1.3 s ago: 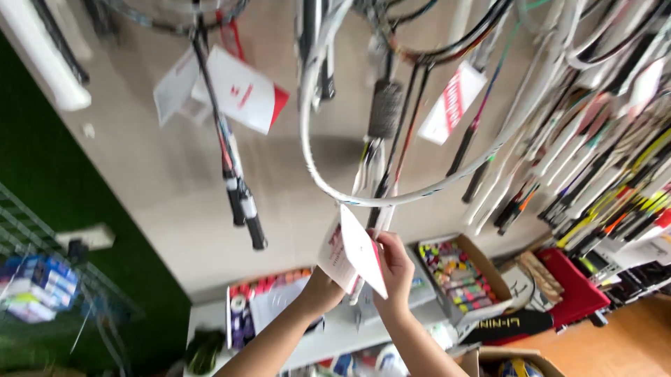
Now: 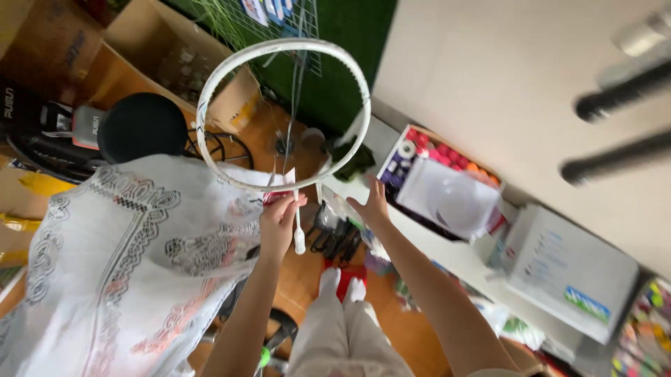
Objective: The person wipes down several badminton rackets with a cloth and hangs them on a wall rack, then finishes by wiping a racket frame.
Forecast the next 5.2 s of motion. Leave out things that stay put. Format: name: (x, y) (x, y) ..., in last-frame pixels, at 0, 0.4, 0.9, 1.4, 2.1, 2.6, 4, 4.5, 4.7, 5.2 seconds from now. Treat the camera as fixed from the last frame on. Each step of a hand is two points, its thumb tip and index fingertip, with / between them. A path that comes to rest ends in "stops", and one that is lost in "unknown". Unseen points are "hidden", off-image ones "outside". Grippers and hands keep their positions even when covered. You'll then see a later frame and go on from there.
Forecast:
white unstrung badminton racket: (295, 188) (296, 177) (293, 167) (337, 199) (344, 257) (428, 296) outside outside outside outside
dark green cloth: (354, 161) (358, 160) (356, 167) (381, 202) (400, 247) (513, 292) outside outside outside outside
left hand: (296, 202)/(298, 194) (298, 185)/(300, 179) (295, 183)/(299, 174) (334, 227)/(340, 222) (338, 281)/(341, 279) (406, 312)/(426, 289) outside outside outside outside
right hand: (349, 198)/(369, 172) (343, 183)/(354, 161) (377, 170)/(366, 165) (385, 205)/(378, 188) (401, 236)/(413, 229) (507, 282)/(525, 284) outside outside outside outside

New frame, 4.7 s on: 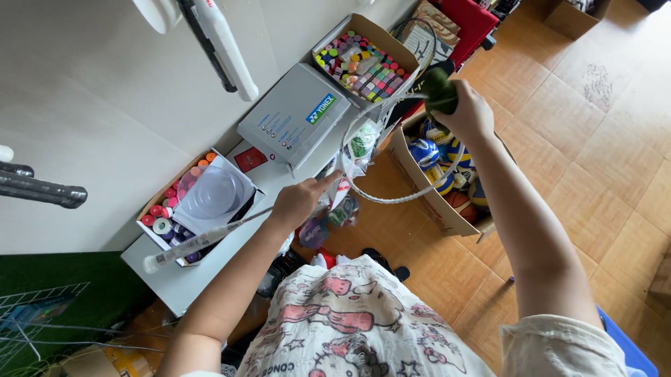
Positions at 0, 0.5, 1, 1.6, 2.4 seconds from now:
white unstrung badminton racket: (343, 173) (349, 164) (379, 156) (435, 137) (460, 114)
dark green cloth: (439, 91) (437, 150) (429, 159) (475, 158) (426, 124)
left hand: (315, 194)/(337, 171) (328, 181)/(341, 161) (346, 186)/(352, 166) (313, 193)/(313, 177) (335, 193)/(337, 168)
right hand: (432, 112)/(449, 85) (435, 143)/(444, 144) (432, 154)/(439, 156) (494, 151)/(480, 149) (447, 116)/(438, 112)

